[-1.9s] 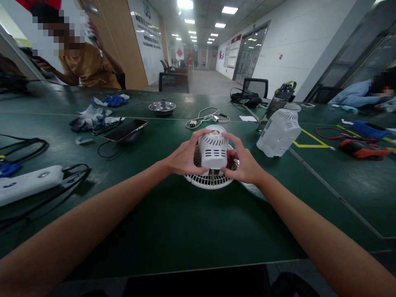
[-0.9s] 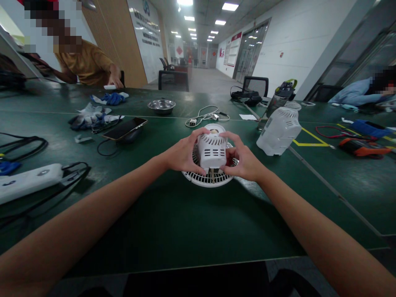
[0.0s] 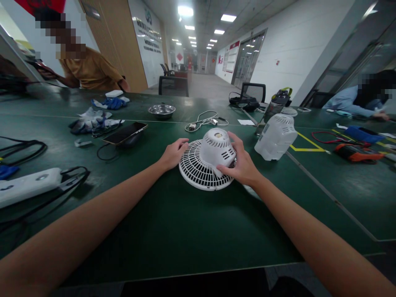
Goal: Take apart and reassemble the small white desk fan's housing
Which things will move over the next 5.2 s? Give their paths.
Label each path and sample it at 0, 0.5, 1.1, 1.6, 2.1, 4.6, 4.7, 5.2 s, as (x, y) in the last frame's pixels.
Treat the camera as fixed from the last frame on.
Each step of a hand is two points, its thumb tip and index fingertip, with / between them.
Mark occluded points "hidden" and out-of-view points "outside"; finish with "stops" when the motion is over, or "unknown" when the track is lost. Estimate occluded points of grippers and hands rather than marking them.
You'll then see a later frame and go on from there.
white round fan grille with motor: (203, 168) (204, 167) (204, 167) (204, 168) (205, 167) (208, 152) (208, 152) (203, 149)
small white vented motor cover: (217, 149) (220, 146) (220, 146) (220, 146) (220, 146) (226, 146) (235, 141) (249, 147)
right hand: (218, 168)/(228, 132) (220, 165)/(231, 131) (221, 165)/(231, 131) (221, 165)/(231, 132) (221, 165)/(231, 132) (229, 149)/(229, 141) (234, 147)/(244, 135) (257, 142)/(270, 127)

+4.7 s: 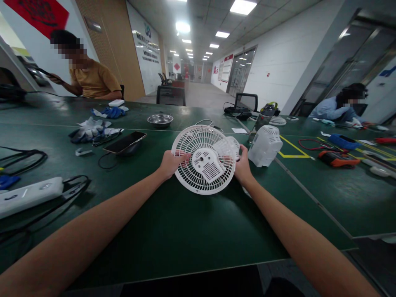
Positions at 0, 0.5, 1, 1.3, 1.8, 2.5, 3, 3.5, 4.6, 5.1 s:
small white vented motor cover: (228, 149) (240, 155) (240, 155) (240, 155) hidden hidden (289, 127) (235, 145) (228, 149) (228, 149)
large white fan base housing: (265, 146) (267, 143) (265, 143) (271, 129) (264, 137) (273, 142) (273, 146) stops
right hand: (227, 155)/(236, 144) (247, 151)/(258, 137) (256, 152)/(275, 148) (258, 142)/(280, 137) (257, 145)/(277, 139) (275, 143)/(294, 138) (279, 141)/(304, 135) (233, 155)/(245, 147) (222, 158)/(216, 162) (219, 161)/(211, 159)

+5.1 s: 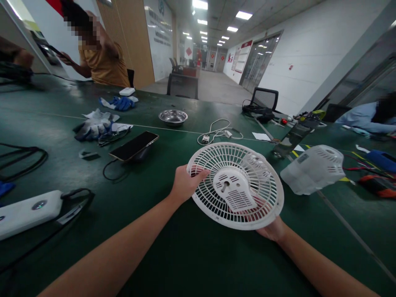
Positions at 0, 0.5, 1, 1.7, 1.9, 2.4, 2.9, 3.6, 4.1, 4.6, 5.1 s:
white round fan grille with motor: (235, 186) (236, 183) (218, 205) (219, 193) (220, 195) (218, 194) (219, 193) (218, 202) (226, 215) (225, 223) (224, 223)
small white vented motor cover: (256, 167) (256, 167) (256, 167) (256, 167) (256, 167) (255, 168) (260, 170) (240, 184) (244, 187) stops
left hand: (209, 171)/(207, 173) (195, 155)/(204, 163) (201, 160)/(210, 165) (207, 167)/(206, 161) (208, 168)/(206, 161) (207, 167)/(206, 161) (208, 168)/(206, 162) (210, 172)/(210, 164) (231, 206)/(228, 178) (229, 210)/(233, 180) (232, 210)/(232, 182)
right hand: (255, 194)/(241, 187) (260, 193)/(257, 181) (243, 211)/(257, 192) (241, 203)/(250, 185) (245, 207)/(251, 186) (253, 179)/(265, 161) (275, 170)/(265, 166) (242, 207)/(259, 172) (251, 208)/(258, 175) (250, 213)/(252, 177) (243, 210)/(250, 176)

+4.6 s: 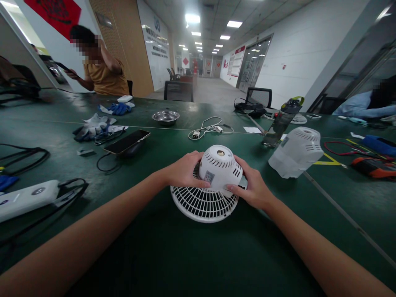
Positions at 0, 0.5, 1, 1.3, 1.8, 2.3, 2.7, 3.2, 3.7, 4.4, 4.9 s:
white round fan grille with motor: (204, 197) (204, 198) (203, 198) (211, 191) (214, 192) (214, 192) (214, 192) (210, 185) (209, 181) (212, 168) (214, 170)
small white vented motor cover: (220, 168) (221, 168) (220, 168) (221, 165) (221, 167) (219, 170) (219, 170) (224, 163) (227, 161) (224, 164) (233, 164)
left hand: (208, 186)/(213, 161) (211, 185)/(212, 163) (207, 186)/(214, 159) (209, 183)/(214, 143) (216, 192)/(216, 146) (212, 196)/(216, 152) (212, 197)/(216, 152) (208, 174)/(208, 147) (190, 155)/(194, 153) (196, 160)/(195, 160) (198, 162)/(195, 161)
right hand: (227, 186)/(229, 155) (221, 185)/(228, 155) (221, 187)/(228, 152) (225, 187)/(231, 151) (231, 189)/(230, 153) (229, 191)/(227, 155) (229, 191)/(226, 156) (225, 184)/(235, 149) (229, 182)/(240, 149) (234, 167)/(225, 172) (239, 164)/(240, 155)

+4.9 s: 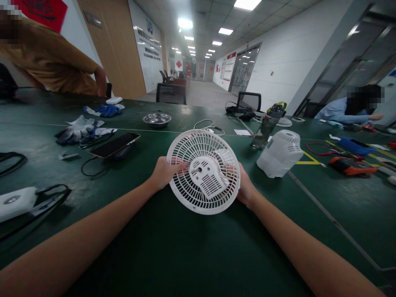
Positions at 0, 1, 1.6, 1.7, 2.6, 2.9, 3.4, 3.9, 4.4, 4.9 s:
white round fan grille with motor: (204, 172) (196, 164) (196, 164) (196, 164) (197, 164) stops
small white vented motor cover: (223, 165) (245, 161) hidden hidden hidden hidden (295, 135) (294, 135) (295, 134) (297, 133)
large white fan base housing: (280, 153) (277, 149) (255, 147) (255, 147) (280, 149) (280, 147) (279, 149) (277, 148) stops
right hand: (227, 165)/(229, 157) (264, 160)/(283, 156) (249, 154)/(267, 146) (248, 155)/(266, 146) (282, 148)/(300, 143) (283, 148)/(302, 142) (283, 149)/(303, 141) (283, 148)/(302, 141) (284, 148)/(303, 141) (284, 147)/(307, 140)

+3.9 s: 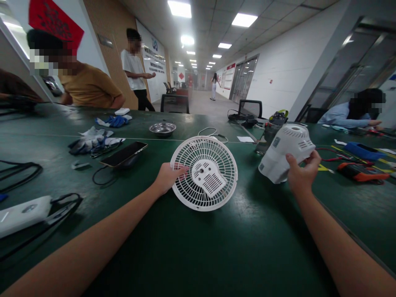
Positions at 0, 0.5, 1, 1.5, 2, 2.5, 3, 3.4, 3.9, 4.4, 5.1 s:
white round fan grille with motor: (204, 173) (204, 173) (204, 174) (205, 174) (203, 173) (205, 173) (210, 170) (196, 191) (198, 190) (199, 191) (197, 195)
small white vented motor cover: (298, 142) (299, 141) (301, 141) (267, 154) (238, 165) (235, 165) (235, 165) (235, 165) (232, 165) (229, 164) (206, 177)
left hand: (189, 168)/(187, 167) (189, 168)/(187, 167) (188, 168)/(187, 167) (189, 168)/(187, 168) (189, 168)/(188, 167) (188, 168)/(187, 167) (178, 156)/(185, 164) (183, 164)/(187, 169) (185, 166)/(186, 169) stops

